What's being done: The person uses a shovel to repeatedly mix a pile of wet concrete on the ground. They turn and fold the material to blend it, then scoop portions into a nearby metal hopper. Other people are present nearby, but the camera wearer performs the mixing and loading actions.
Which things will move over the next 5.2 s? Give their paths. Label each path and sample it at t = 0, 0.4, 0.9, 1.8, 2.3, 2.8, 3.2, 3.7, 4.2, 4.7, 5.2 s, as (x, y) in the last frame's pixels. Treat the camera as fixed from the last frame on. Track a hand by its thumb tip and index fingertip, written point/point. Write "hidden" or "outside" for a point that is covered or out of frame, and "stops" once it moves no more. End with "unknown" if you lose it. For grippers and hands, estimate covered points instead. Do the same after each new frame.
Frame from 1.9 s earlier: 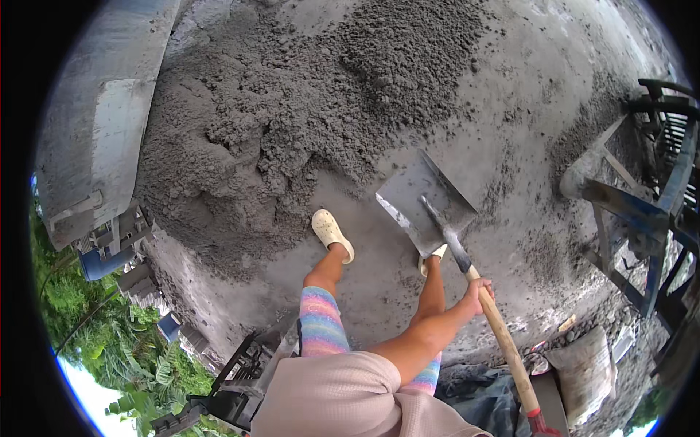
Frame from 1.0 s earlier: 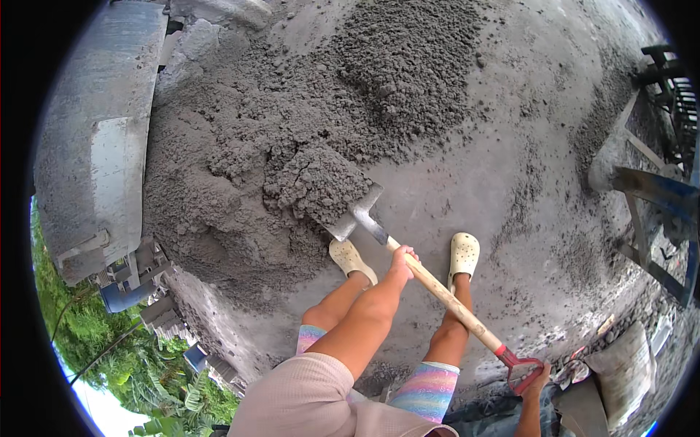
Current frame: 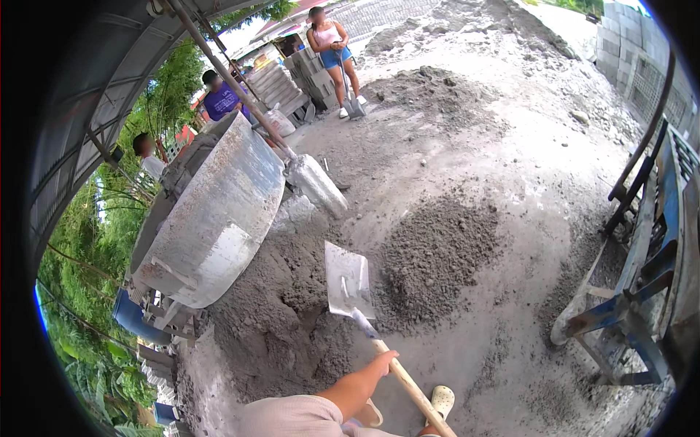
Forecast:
square shovel with wooden shaft and red handle: (389, 358) (368, 406) (330, 433) (289, 413) (293, 423) (319, 388) (333, 390) (333, 400) (366, 374) (346, 366) outside
left hand: (398, 353)/(392, 354) (383, 396)/(381, 398) (355, 416)/(355, 418) (315, 393)/(316, 396) (315, 400)/(321, 402) (334, 375)/(333, 379) (338, 379)/(336, 383) (342, 390)/(339, 393) (373, 368)/(369, 367) (352, 356)/(353, 360) (369, 433)/(369, 436)
right hand: (470, 418)/(457, 421) outside outside outside outside outside outside outside outside outside outside

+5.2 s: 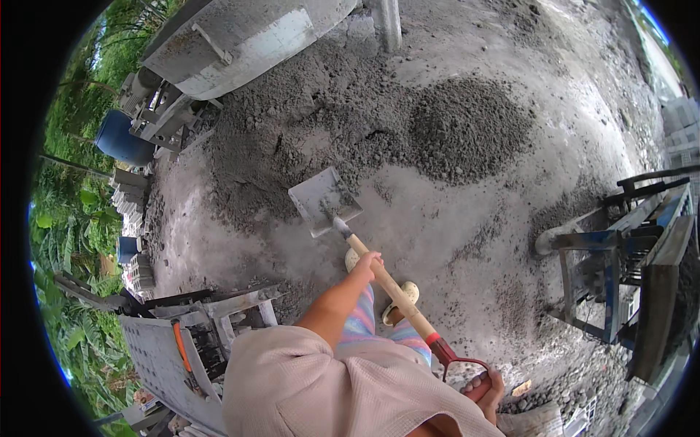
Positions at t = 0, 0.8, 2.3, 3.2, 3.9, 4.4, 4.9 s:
square shovel with wooden shaft and red handle: (377, 269) (341, 216) (349, 207) (346, 219) (386, 220) (429, 162) (389, 257)
left hand: (380, 251)/(378, 255) (357, 216)/(355, 219) (302, 216)/(302, 219) (343, 204)/(342, 209) (390, 212)/(387, 214) (437, 150)/(422, 146) (397, 251)/(395, 254)
right hand: (492, 366)/(482, 375) (425, 262)/(415, 275) (433, 266)/(431, 268) (448, 297)/(435, 302) (462, 353)/(448, 352) (436, 312)/(427, 314) (500, 378)/(485, 383)

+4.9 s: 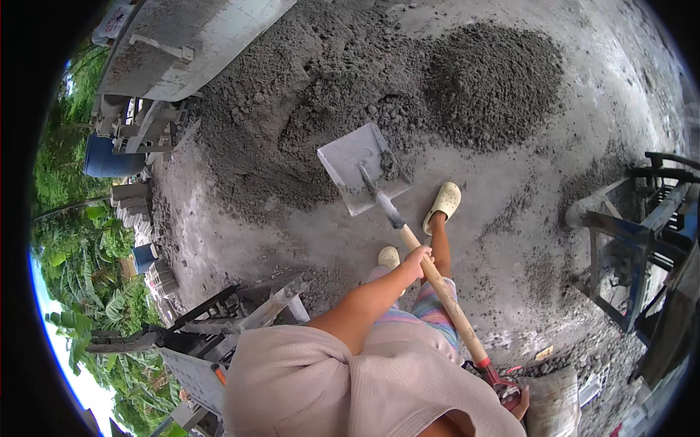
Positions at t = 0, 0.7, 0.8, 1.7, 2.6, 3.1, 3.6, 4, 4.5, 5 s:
square shovel with wooden shaft and red handle: (424, 260) (429, 306) (432, 305) (429, 315) (432, 314) (415, 249) (398, 215) (397, 210) (409, 212) (431, 221)
left hand: (431, 247)/(429, 250) (443, 297)/(442, 298) (445, 300)/(444, 300) (360, 326)/(361, 322) (354, 333)/(355, 333) (335, 290)/(335, 289) (329, 199)/(331, 199) (384, 199)/(383, 206) (397, 186)/(396, 191) (426, 197)/(423, 200)
right hand: (527, 386)/(514, 391) (497, 390)/(490, 394) (497, 388)/(490, 392) (478, 334)/(471, 334) (485, 333)/(480, 335) (486, 278)/(484, 281) (507, 303)/(492, 306) (513, 298)/(501, 307) (520, 283)/(513, 288) (536, 317)/(529, 319)

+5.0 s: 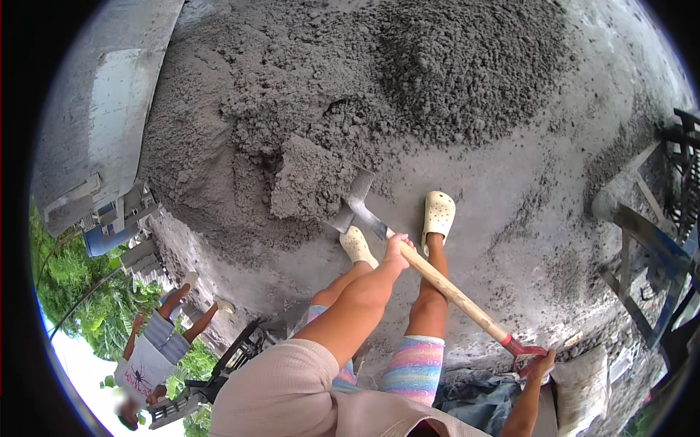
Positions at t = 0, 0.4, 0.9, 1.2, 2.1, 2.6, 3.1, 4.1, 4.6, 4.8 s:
square shovel with wooden shaft and red handle: (418, 262) (439, 207) (425, 222) (424, 308) (357, 339) (330, 319) (308, 294) (348, 240) (385, 258) (395, 233)
left hand: (405, 233)/(402, 238) (441, 178)/(434, 177) (422, 189)/(415, 190) (423, 278)/(423, 283) (384, 324)/(389, 321) (365, 288)/(368, 287) (315, 278)/(326, 278) (325, 222)/(327, 226) (368, 228)/(365, 232) (385, 203)/(382, 206)
right hand: (552, 350)/(544, 352) (515, 356)/(506, 360) (538, 383)/(523, 391) (569, 421)/(554, 422) (455, 395)/(452, 397) (425, 372)/(424, 374) (425, 313)/(423, 320) (502, 254)/(495, 267) (553, 330)/(542, 340) (544, 350)/(531, 355)

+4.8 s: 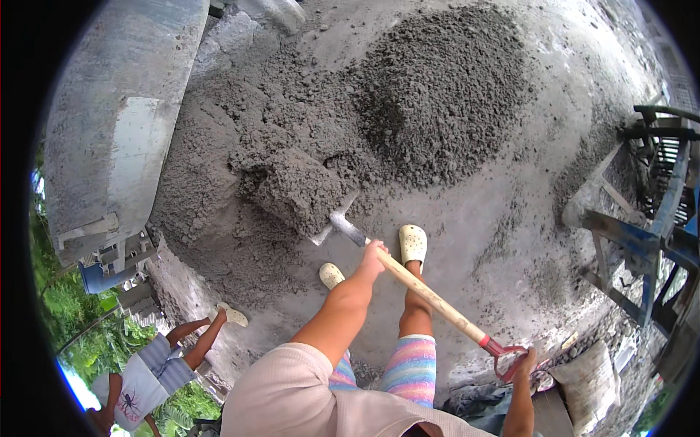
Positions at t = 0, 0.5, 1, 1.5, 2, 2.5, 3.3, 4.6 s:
square shovel with wooden shaft and red handle: (392, 264) (396, 225) (398, 311) (471, 361) (449, 334) (437, 370) (395, 285) (396, 254)
left hand: (381, 240)/(378, 244) (398, 208)/(382, 208) (399, 294)/(398, 294) (480, 346)/(478, 346) (467, 318)/(468, 319) (383, 335)/(388, 338) (323, 352)/(326, 356) (380, 232)/(379, 235)
right hand: (534, 347)/(524, 353) (469, 370)/(463, 375) (531, 408)/(515, 409) outside (541, 386)/(534, 392) (525, 381)/(514, 389) (507, 319)/(497, 323) (518, 314)/(508, 322)

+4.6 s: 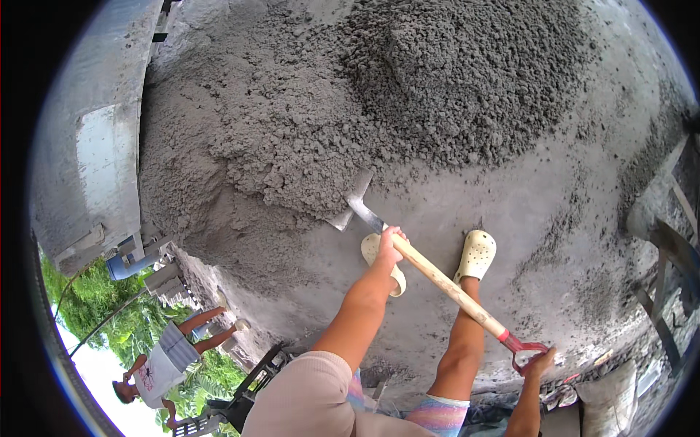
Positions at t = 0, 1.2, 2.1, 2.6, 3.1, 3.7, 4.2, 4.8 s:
square shovel with wooden shaft and red handle: (416, 258) (453, 210) (440, 400) (371, 406) (335, 428) (315, 338) (386, 248) (391, 255)
left hand: (398, 227)/(397, 230) (467, 167)/(448, 163) (465, 353)/(465, 352) (382, 377)/(384, 372) (353, 376)/(357, 372) (297, 365)/(302, 360) (351, 249)/(357, 254) (376, 229)/(375, 234)
right hand: (556, 346)/(543, 354) (492, 403)/(485, 414) outside outside outside (511, 402)/(495, 403) (571, 337)/(554, 349) (560, 320)/(545, 331)

